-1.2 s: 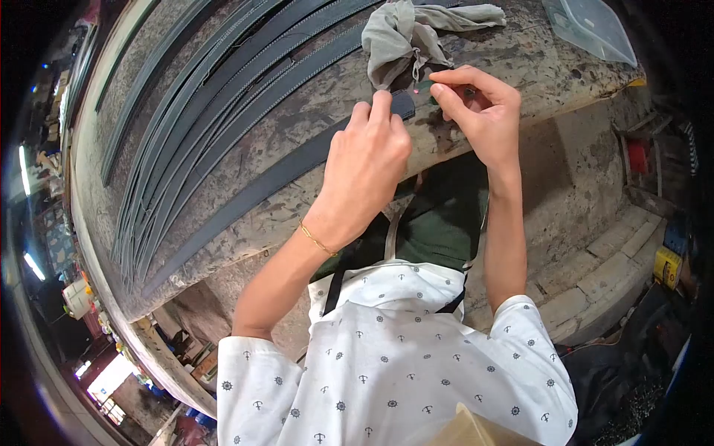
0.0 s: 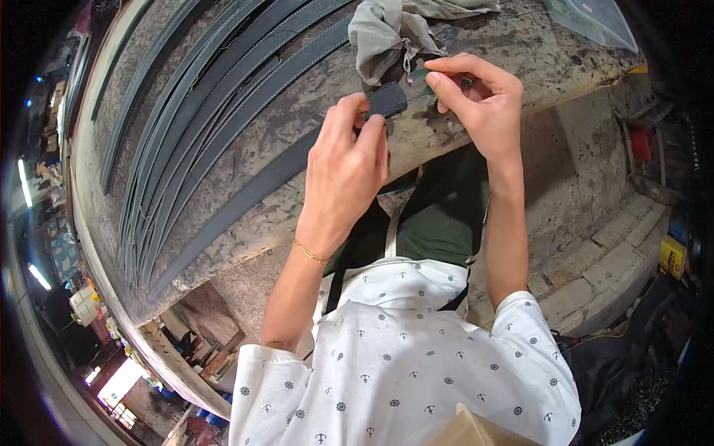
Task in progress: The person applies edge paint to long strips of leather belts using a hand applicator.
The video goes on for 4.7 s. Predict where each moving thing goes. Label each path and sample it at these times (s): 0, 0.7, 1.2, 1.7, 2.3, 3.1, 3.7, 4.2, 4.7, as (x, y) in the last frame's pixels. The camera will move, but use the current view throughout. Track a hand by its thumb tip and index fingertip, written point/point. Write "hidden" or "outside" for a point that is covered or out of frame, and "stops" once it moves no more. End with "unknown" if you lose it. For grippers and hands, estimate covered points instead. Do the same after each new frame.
small green lighter: (421, 75) (420, 75) (426, 70) (549, 92) (557, 88) (406, 92) (387, 114) (387, 112) (393, 113)
dark leather belt strip: (266, 181) (264, 181) (257, 187) (253, 190) (246, 197) (253, 187) (255, 184) (253, 186) (251, 189)
left hand: (376, 132)/(381, 122) (379, 134)/(376, 125) (381, 128)/(376, 121) (376, 121)/(370, 115) (365, 129)/(363, 120) (367, 130)/(363, 123) (366, 132)/(361, 123) (363, 134)/(359, 124) (345, 133)/(340, 121)
right hand: (427, 78)/(423, 64) (427, 77)/(423, 66) (435, 70)/(431, 59) (552, 97)/(554, 89) (570, 94)/(574, 101) (419, 95)/(416, 84) (396, 117)/(394, 109) (398, 112)/(395, 103) (402, 115)/(398, 108)

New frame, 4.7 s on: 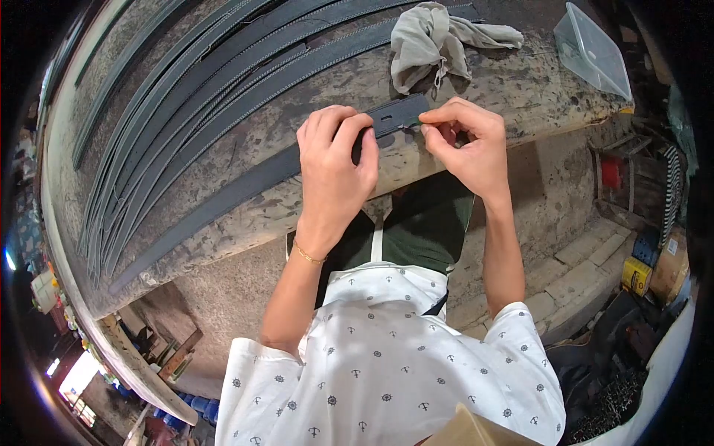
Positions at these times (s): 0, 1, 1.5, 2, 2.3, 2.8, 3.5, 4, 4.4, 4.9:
small green lighter: (418, 124) (449, 97) (441, 100) (445, 100) (443, 101) (415, 128) stops
left hand: (367, 134)/(366, 121) (401, 134)/(399, 125) (400, 137)/(398, 124) (398, 135)/(397, 122) (395, 136)/(394, 128) unknown
right hand: (426, 127)/(425, 120) (456, 105)/(458, 90) (451, 107)/(451, 95) (453, 107)/(455, 96) (451, 109)/(451, 96) (427, 126)/(426, 117) stops

